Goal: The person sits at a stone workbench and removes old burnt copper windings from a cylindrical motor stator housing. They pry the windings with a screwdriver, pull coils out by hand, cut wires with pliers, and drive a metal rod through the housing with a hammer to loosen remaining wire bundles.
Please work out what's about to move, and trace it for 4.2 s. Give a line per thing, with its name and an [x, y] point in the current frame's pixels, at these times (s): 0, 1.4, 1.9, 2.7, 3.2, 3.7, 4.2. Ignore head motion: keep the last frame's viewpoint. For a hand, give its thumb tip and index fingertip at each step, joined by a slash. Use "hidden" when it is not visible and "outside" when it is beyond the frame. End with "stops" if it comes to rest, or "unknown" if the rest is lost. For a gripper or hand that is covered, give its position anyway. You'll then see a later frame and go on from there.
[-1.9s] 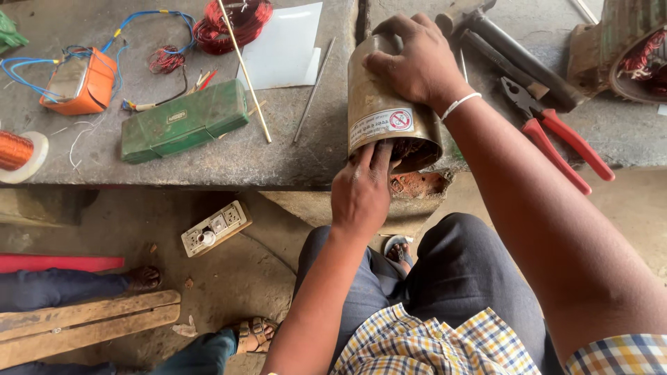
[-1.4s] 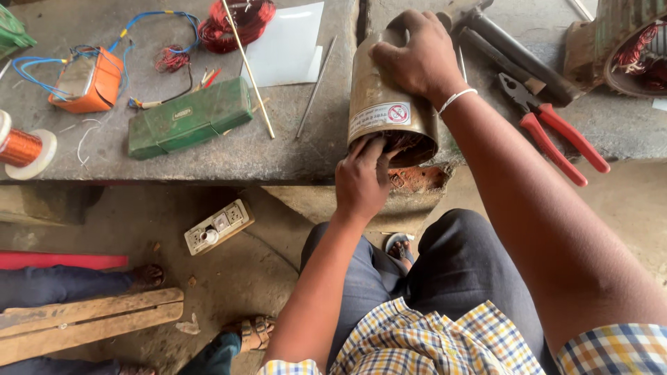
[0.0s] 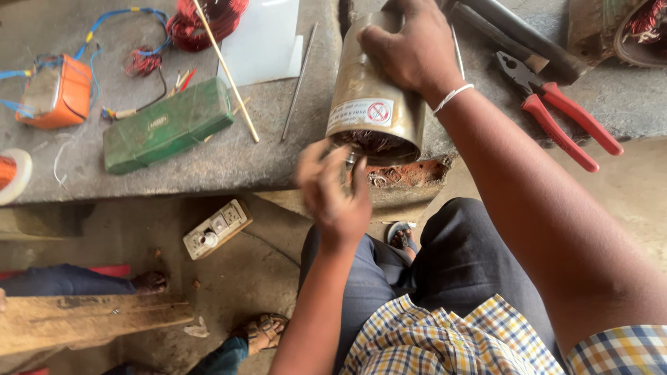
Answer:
left hand: [377, 154]/[343, 132] [357, 149]/[335, 116] [358, 149]/[330, 118] [359, 150]/[362, 93] [363, 143]/[384, 85] [353, 145]/[368, 88] [379, 157]/[357, 132]
right hand: [370, 33]/[391, 6] [388, 158]/[435, 85] [393, 146]/[420, 97] [400, 146]/[439, 103] [405, 139]/[438, 103] [400, 138]/[434, 99] [394, 140]/[426, 97]

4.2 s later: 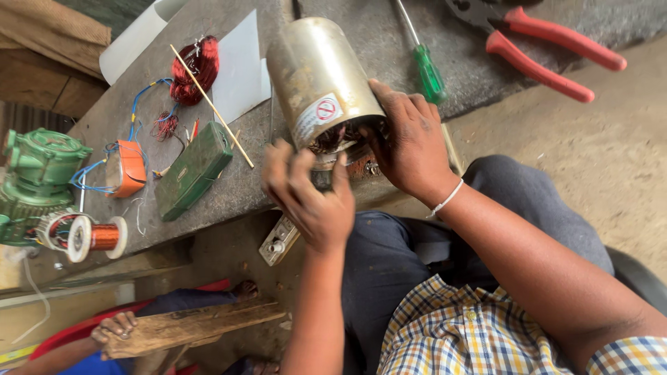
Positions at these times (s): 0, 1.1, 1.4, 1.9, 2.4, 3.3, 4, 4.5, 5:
cylindrical metal stator housing: [323, 85] [324, 74] [323, 78] [335, 71] [350, 83] [289, 145] [277, 170] [267, 182] [263, 205]
left hand: [343, 155]/[304, 143] [372, 113]/[352, 112] [365, 112]/[359, 112] [379, 103]/[370, 107] [347, 149]/[328, 153] [255, 189]/[259, 176] [235, 181]/[242, 172] [224, 191]/[227, 177] [211, 210]/[220, 193]
right hand: [363, 131]/[376, 80] [378, 114]/[381, 67] [374, 116]/[380, 67] [414, 91]/[402, 46] [388, 51]/[398, 12] [301, 169]/[311, 141] [390, 239]/[382, 210] [385, 242]/[381, 222] [391, 247]/[389, 229]

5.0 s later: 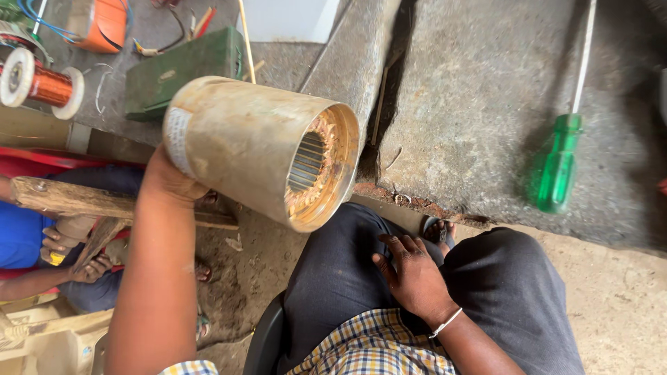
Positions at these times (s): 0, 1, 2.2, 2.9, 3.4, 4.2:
cylindrical metal stator housing: [263, 151] [284, 125] [287, 113] [286, 104] [290, 103] [352, 73]
left hand: [198, 134]/[218, 111] [209, 100]/[234, 88] [214, 76]/[243, 70] [224, 72]/[249, 66] [225, 69]/[250, 63] [266, 54]/[285, 65]
right hand: [376, 259]/[383, 238] [378, 253]/[385, 233] [376, 251]/[383, 232] [373, 251]/[378, 230] [373, 255]/[377, 235] [393, 248]/[393, 229]

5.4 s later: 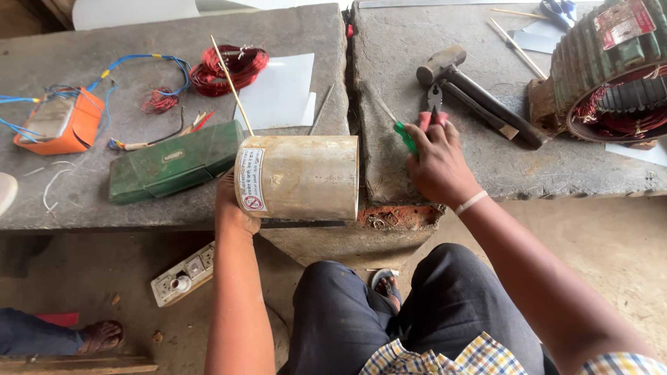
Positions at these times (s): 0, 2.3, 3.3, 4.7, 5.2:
cylindrical metal stator housing: [298, 177] hidden [292, 182] [295, 185] [287, 185]
green-handled screwdriver: [396, 123] [390, 104] stops
red-handled pliers: [434, 117] [397, 112] stops
long metal rod with forked tip: hidden hidden hidden outside [610, 245]
right hand: [407, 156]/[408, 123] [375, 309]/[366, 299] [372, 318]/[365, 306] outside outside/[663, 274]

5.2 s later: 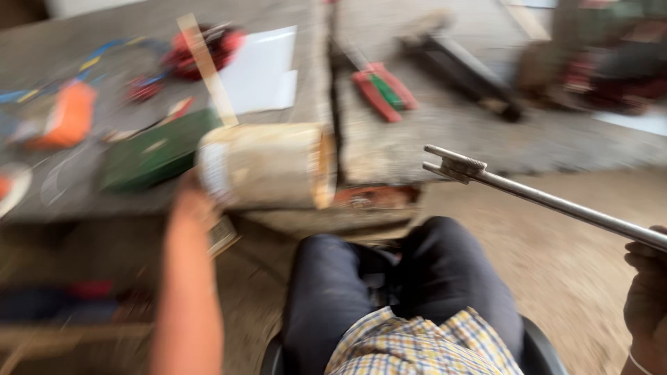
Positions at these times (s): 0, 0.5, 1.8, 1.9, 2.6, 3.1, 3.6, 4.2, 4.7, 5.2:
long metal rod with forked tip: [594, 217] [470, 171] [419, 165] [423, 163] [453, 167] [449, 184] [455, 180] [429, 178] [419, 181] [418, 187]
green rectangular case: [158, 152] [158, 152] [154, 128] [145, 125] [151, 130] stops
hammer with dark handle: [461, 65] [461, 65] [461, 65] [461, 65] [461, 65] [461, 65] [452, 38] [656, 230] [629, 225] [565, 233]
left hand: [217, 172]/[223, 172] [228, 177]/[232, 166] [173, 132]/[153, 108] [172, 104]/[154, 80] [473, 184]/[473, 169] [472, 200]/[468, 190] [474, 194]/[473, 184] [462, 193]/[458, 179] [451, 198]/[446, 187] [441, 199]/[441, 191]
right hand: outside/[645, 245] [494, 171]/[479, 178] [393, 164]/[382, 163] [393, 163]/[382, 162] [406, 220]/[395, 212] [481, 60]/[484, 44] [445, 42]/[459, 51] [636, 238]/[639, 239] [603, 239]/[608, 235] [544, 244]/[551, 241]

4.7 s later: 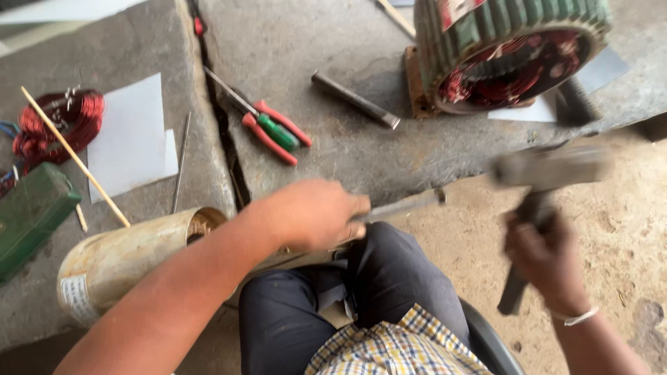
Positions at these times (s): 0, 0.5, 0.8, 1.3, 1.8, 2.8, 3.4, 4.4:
long metal rod with forked tip: [328, 224] [328, 232] [324, 222] [321, 226] [310, 222] [303, 225] [292, 221] [292, 211]
hammer with dark handle: [537, 206] [486, 223] [603, 233] [593, 213] [528, 214] [486, 206] [540, 225] [492, 246]
left hand: [361, 238]/[358, 220] [352, 244]/[355, 226] [349, 235]/[354, 212] [336, 237]/[348, 218] [328, 232]/[333, 218] [311, 232]/[320, 218] [304, 227]/[316, 214] [290, 219]/[296, 211]
right hand: [519, 222]/[523, 218] [471, 238]/[477, 233] [612, 205]/[618, 225] [569, 218]/[572, 229] [510, 233]/[517, 230] [470, 229]/[477, 220] [516, 213]/[520, 207] [490, 198]/[495, 197]

